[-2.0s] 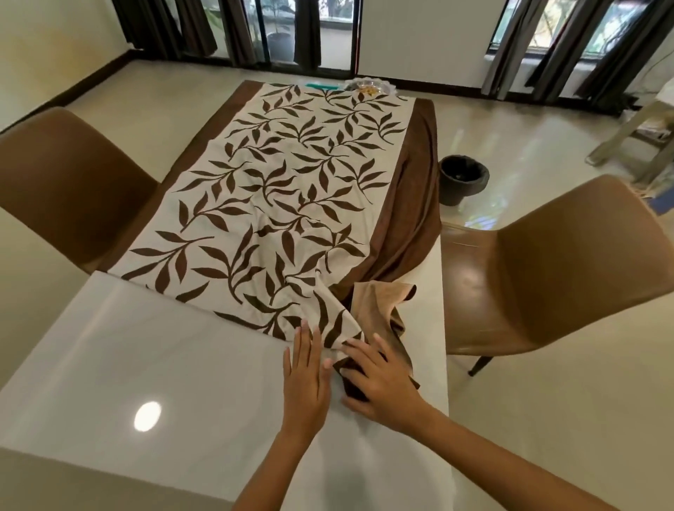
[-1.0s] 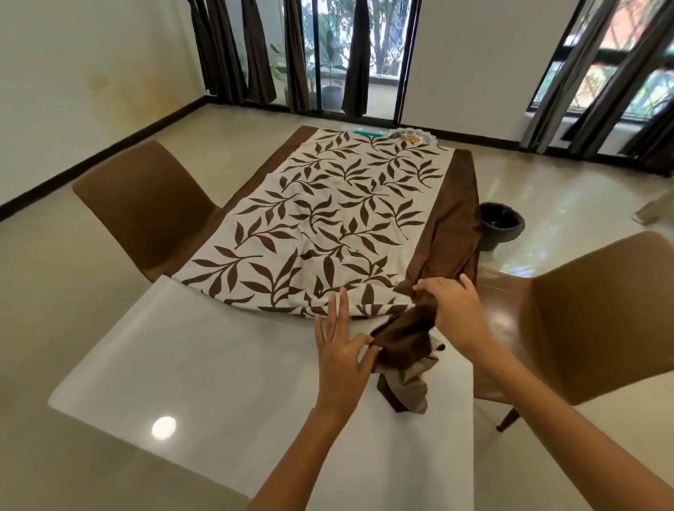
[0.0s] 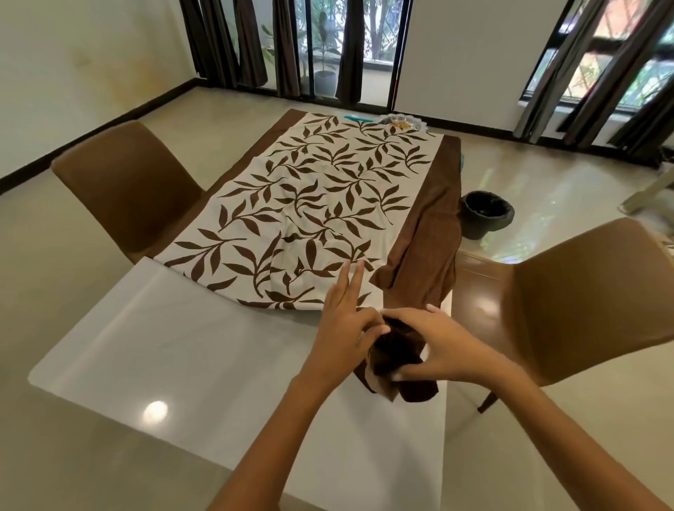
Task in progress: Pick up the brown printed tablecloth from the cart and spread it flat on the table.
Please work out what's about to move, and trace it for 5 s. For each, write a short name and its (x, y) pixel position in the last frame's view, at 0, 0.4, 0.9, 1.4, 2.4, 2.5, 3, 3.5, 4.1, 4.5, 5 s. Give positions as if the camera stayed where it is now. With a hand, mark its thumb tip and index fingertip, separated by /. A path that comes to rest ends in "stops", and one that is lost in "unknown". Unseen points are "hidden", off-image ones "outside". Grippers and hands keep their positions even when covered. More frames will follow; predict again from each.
brown and white leaf-print tablecloth: (326, 216) (330, 219) (331, 227) (331, 264) (337, 249) (341, 252) (332, 266) (334, 260) (320, 253) stops
left hand: (387, 321)/(378, 327) (375, 383)/(362, 362) (361, 398)/(355, 406) outside (294, 452)/(271, 433) (285, 450)/(265, 433) (281, 452)/(238, 442) (268, 420)/(234, 401) (206, 428)/(176, 429) (224, 391)/(182, 396) (206, 389)/(175, 378)
right hand: (389, 366)/(376, 321) (410, 323)/(398, 318) (436, 348)/(415, 328) (353, 449)/(349, 406) (412, 343)/(421, 313) (404, 332)/(417, 316) (386, 363)/(396, 325) (355, 374)/(355, 335) (356, 373)/(353, 338) (356, 373)/(353, 338) (336, 368)/(339, 339)

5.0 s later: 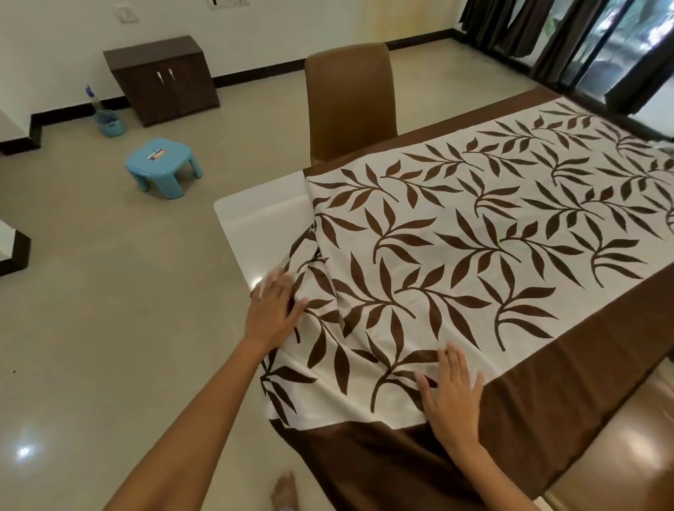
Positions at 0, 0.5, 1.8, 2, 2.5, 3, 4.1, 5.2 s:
brown and white leaf-print tablecloth: (479, 248) (463, 248) (450, 241) (446, 241) (446, 236) (427, 208) (440, 200) (410, 196)
left hand: (306, 296)/(291, 270) (308, 300)/(276, 278) (297, 253)/(272, 238) (296, 253)/(272, 236) (295, 252)/(274, 235) (291, 219)/(283, 203) (343, 215)/(343, 216) (305, 216)/(306, 207)
right hand: (419, 369)/(439, 346) (386, 354)/(409, 329) (391, 240)/(423, 233) (391, 241)/(423, 234) (391, 240)/(423, 234) (318, 199)/(335, 195) (373, 187)/(372, 193) (337, 208)/(354, 202)

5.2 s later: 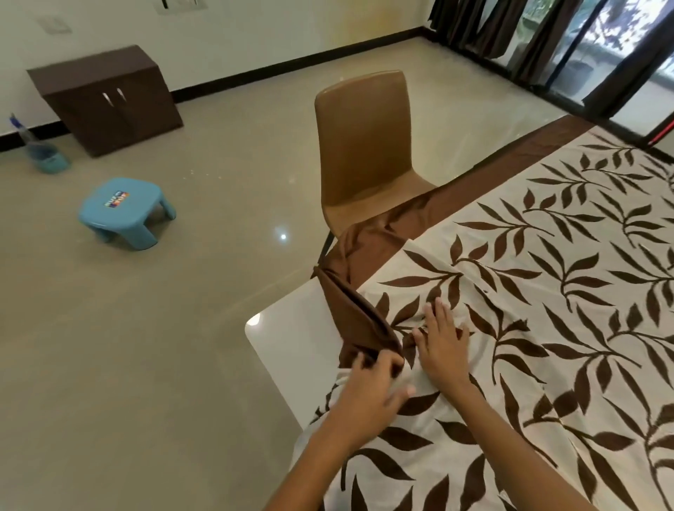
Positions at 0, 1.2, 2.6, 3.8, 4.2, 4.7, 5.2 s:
brown and white leaf-print tablecloth: (558, 342) (542, 336) (556, 344) (528, 347) (521, 344) (519, 346) (531, 346)
left hand: (414, 381)/(408, 361) (238, 353)/(236, 354) (370, 355)/(365, 328) (326, 351)/(322, 328) (251, 351)/(228, 346) (356, 372)/(351, 345) (364, 405)/(356, 370)
right hand: (420, 326)/(430, 304) (408, 322)/(411, 296) (406, 323)/(414, 300) (364, 356)/(369, 325) (380, 351)/(383, 322) (346, 313)/(348, 297) (388, 289)/(389, 284)

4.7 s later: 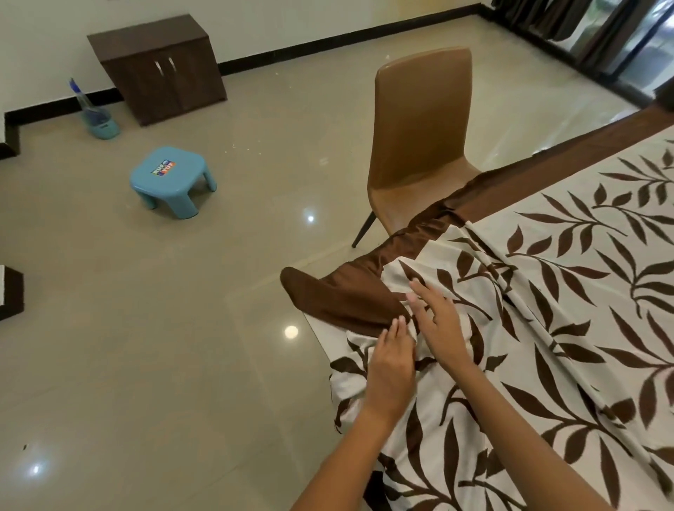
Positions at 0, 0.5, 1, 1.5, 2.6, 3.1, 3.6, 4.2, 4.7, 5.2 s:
brown and white leaf-print tablecloth: (606, 348) (616, 349) (631, 349) (623, 348) (644, 357) (650, 347) (651, 343) outside outside outside
left hand: (412, 356)/(408, 329) (422, 390)/(411, 354) (372, 316)/(360, 301) (287, 310)/(283, 312) (457, 372)/(443, 332) (488, 385)/(470, 346) (654, 479)/(638, 434) outside/(648, 419) outside outside
right hand: (411, 295)/(409, 281) (451, 276)/(450, 272) (470, 324)/(471, 324) (463, 313)/(475, 290) (479, 364)/(486, 335) (650, 420)/(671, 409) outside outside outside outside

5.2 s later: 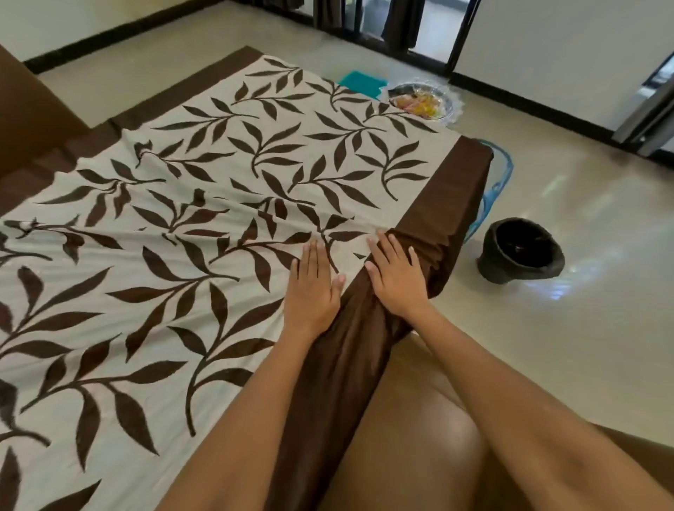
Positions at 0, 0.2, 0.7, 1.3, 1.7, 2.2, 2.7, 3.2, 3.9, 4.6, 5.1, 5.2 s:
brown and white leaf-print tablecloth: (200, 263) (217, 259) (225, 273) (243, 275) (265, 261) (261, 236) (239, 214) (251, 200) (261, 198) (272, 199) (278, 180) (281, 179)
left hand: (341, 272)/(318, 242) (352, 267)/(327, 240) (366, 268)/(335, 248) (363, 265)/(329, 250) (372, 264)/(331, 249) (374, 223)/(336, 211) (384, 156)/(356, 153) (387, 148)/(357, 142) (391, 166)/(361, 175) (402, 177)/(371, 187) (405, 178)/(372, 183) (406, 178)/(373, 182)
right hand: (371, 262)/(373, 236) (377, 254)/(379, 228) (388, 256)/(383, 230) (395, 211)/(387, 194) (414, 187)/(400, 167) (415, 183)/(399, 164) (414, 158)/(398, 140) (374, 125)/(359, 117) (397, 139)/(382, 124) (413, 141)/(396, 128) (415, 134)/(396, 121) (416, 133)/(396, 121)

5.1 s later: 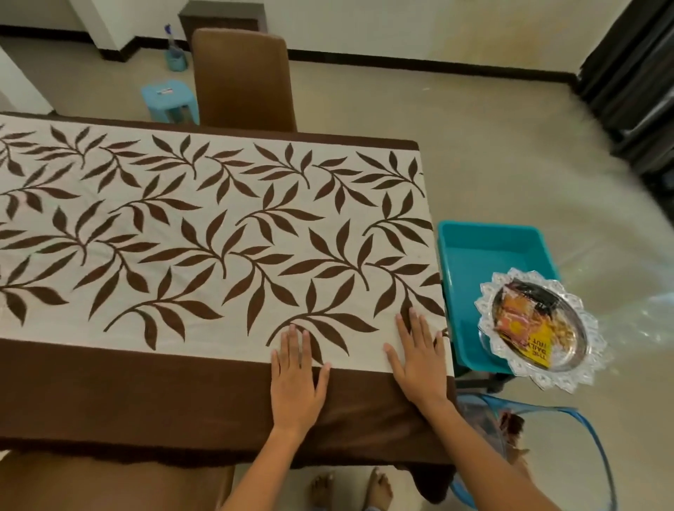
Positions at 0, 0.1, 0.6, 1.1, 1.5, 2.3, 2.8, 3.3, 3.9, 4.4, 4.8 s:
brown and white leaf-print tablecloth: (190, 258) (193, 259) (179, 268) (169, 269) (137, 263) (120, 262) (109, 261) (99, 257) (133, 258) (137, 262) (160, 267)
left hand: (325, 363)/(301, 333) (325, 364)/(302, 333) (235, 358)/(214, 345) (223, 368)/(203, 352) (11, 349)/outside outside outside outside outside outside (150, 344)/(134, 326)
right hand: (390, 344)/(403, 313) (391, 344)/(404, 314) (283, 378)/(287, 346) (277, 381)/(288, 358) (106, 357)/(120, 333) (55, 362)/(58, 329) outside outside outside outside (235, 324)/(255, 302)

